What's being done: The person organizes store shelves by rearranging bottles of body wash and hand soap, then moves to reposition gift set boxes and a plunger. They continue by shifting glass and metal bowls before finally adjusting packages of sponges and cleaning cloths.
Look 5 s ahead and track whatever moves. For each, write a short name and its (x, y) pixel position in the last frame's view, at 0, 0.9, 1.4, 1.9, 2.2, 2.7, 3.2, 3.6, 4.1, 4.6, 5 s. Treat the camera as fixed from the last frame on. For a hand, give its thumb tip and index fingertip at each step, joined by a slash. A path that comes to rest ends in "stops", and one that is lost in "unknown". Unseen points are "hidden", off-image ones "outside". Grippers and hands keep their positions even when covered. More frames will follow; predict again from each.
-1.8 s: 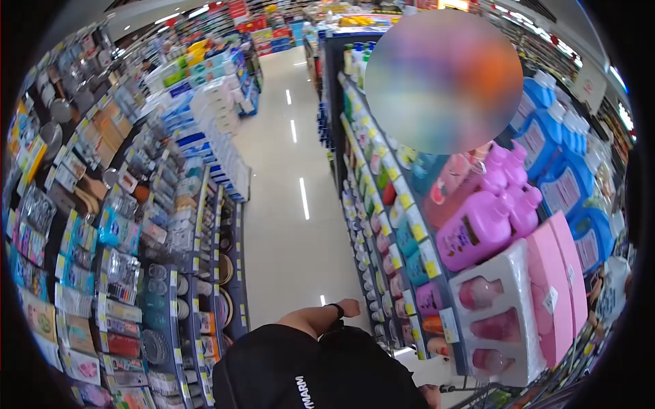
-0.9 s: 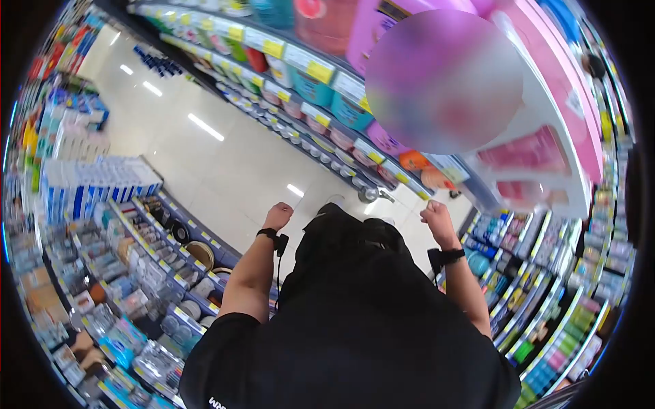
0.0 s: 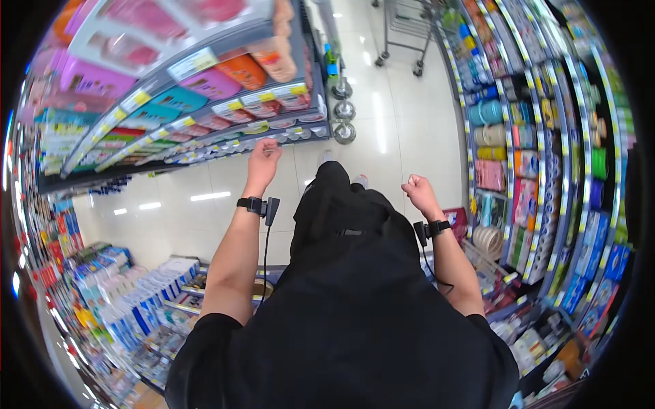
left hand: (279, 150)/(273, 142) (298, 94)/(287, 88) (289, 96)/(283, 93) (285, 92)/(279, 99) (282, 113)/(267, 102) (256, 98)/(248, 95) (253, 102)/(250, 100) (246, 120)/(230, 114) (218, 126)/(215, 125) (215, 122)/(215, 115) (221, 133)/(217, 122)
right hand: (404, 186)/(414, 190) (434, 213)/(437, 218) (442, 214)/(443, 218) (442, 210)/(441, 214) (436, 206)/(438, 211) (444, 197)/(448, 201) (442, 206)/(445, 209) (427, 170)/(431, 176) (241, 147)/(241, 126) (229, 136)/(233, 114) (227, 133)/(234, 117)

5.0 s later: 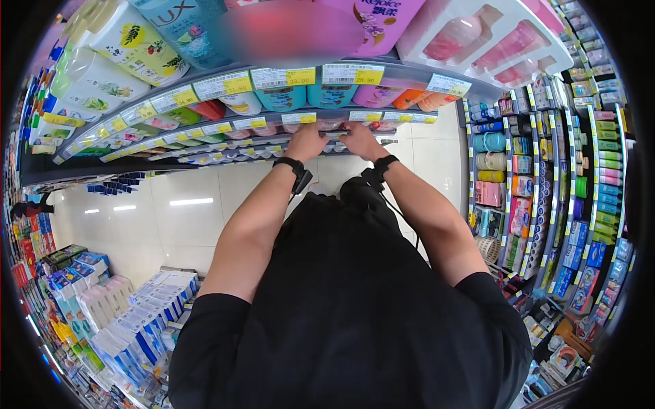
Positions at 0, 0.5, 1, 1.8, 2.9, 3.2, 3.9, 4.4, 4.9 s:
left hand: (324, 138)/(315, 125) (291, 132)/(286, 128) (289, 134)/(282, 124) (262, 130)/(255, 131) (229, 144)/(222, 139) (227, 146)/(220, 136) (196, 141)/(189, 146) (178, 152)/(174, 144) (168, 139)/(161, 132)
right hand: (341, 140)/(344, 125) (319, 141)/(321, 122) (308, 144)/(310, 126) (319, 150)/(321, 126) (294, 179)/(296, 173) (298, 194)/(302, 187) (310, 226)/(314, 220) (224, 170)/(229, 160) (217, 176)/(220, 166)

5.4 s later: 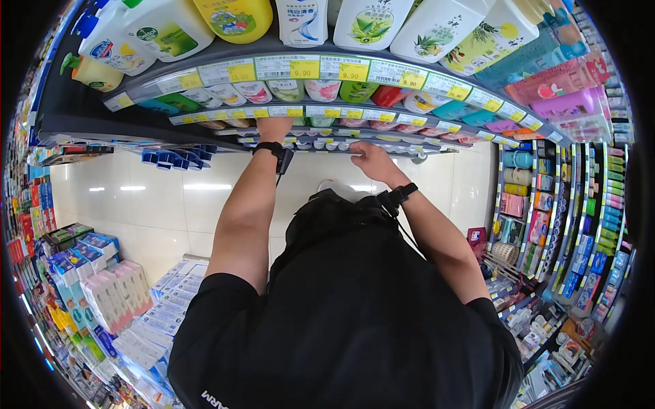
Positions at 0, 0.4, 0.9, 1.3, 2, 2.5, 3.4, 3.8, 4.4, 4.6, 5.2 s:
left hand: (291, 107)/(284, 100) (268, 118)/(250, 112) (259, 108)/(253, 100) (255, 114)/(246, 110) (226, 112)/(218, 106) (224, 115)/(214, 109) (210, 115)/(198, 111) (223, 123)/(201, 121) (335, 143)/(332, 133) (397, 174)/(398, 164) (501, 252)/(503, 244)
right hand: (354, 159)/(353, 148) (363, 162)/(362, 153) (360, 164)/(358, 154) (362, 166)/(360, 157) (365, 167)/(365, 157) (365, 166)/(365, 157) (375, 172)/(376, 165) (375, 167)/(376, 160) (406, 158)/(403, 150) (448, 181)/(446, 172) (503, 248)/(498, 250)

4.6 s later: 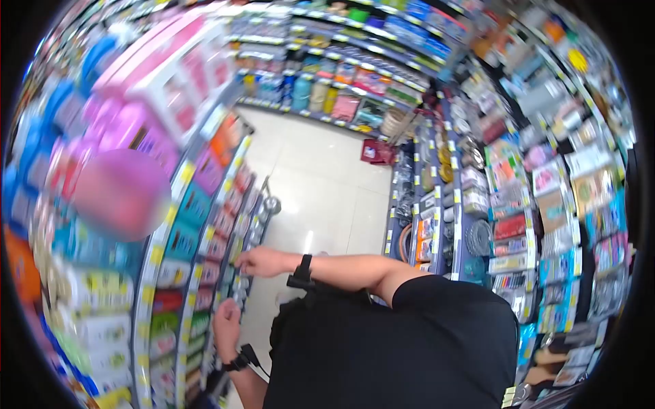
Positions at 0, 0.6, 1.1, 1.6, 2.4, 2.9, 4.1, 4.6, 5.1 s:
left hand: (236, 309)/(231, 301) (343, 203)/(337, 194) (207, 321)/(194, 320) unknown
right hand: (246, 268)/(240, 265) (350, 182)/(351, 189) (288, 227)/(288, 227) (289, 284)/(286, 283) (287, 334)/(284, 332) (289, 335)/(285, 332) (289, 332)/(287, 330) (287, 333)/(285, 330) (284, 335)/(282, 332)

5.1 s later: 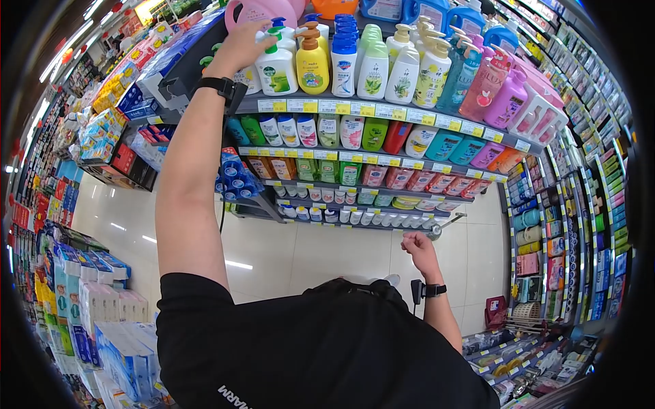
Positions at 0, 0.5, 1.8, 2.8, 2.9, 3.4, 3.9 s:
left hand: (270, 36)/(269, 24) (244, 43)/(242, 35) (218, 61)/(213, 53) (211, 55)/(207, 42) (227, 57)/(225, 46) (335, 225)/(328, 236) (356, 239)/(345, 247)
right hand: (405, 240)/(404, 239) (405, 240)/(403, 239) (398, 235)/(396, 233) (395, 235)/(394, 233) (395, 235)/(394, 233) (391, 235)/(393, 244) (385, 232)/(389, 239)

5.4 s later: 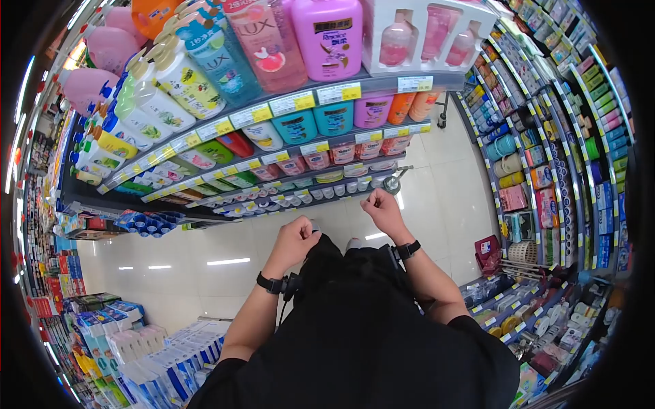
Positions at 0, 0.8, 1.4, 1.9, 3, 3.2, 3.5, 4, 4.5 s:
left hand: (318, 235)/(305, 236) (328, 230)/(315, 232) (343, 227)/(331, 228) (345, 228)/(333, 229) (344, 226)/(328, 228) (344, 225)/(328, 226) (347, 225)/(330, 226) (346, 224)/(329, 225) (353, 217)/(347, 214)
right hand: (362, 202)/(374, 207) (360, 198)/(374, 201) (373, 192)/(386, 197) (375, 192)/(389, 198) (377, 193)/(387, 198) (376, 195)/(387, 200) (378, 195)/(390, 200) (377, 192)/(387, 197) (383, 189)/(394, 194)

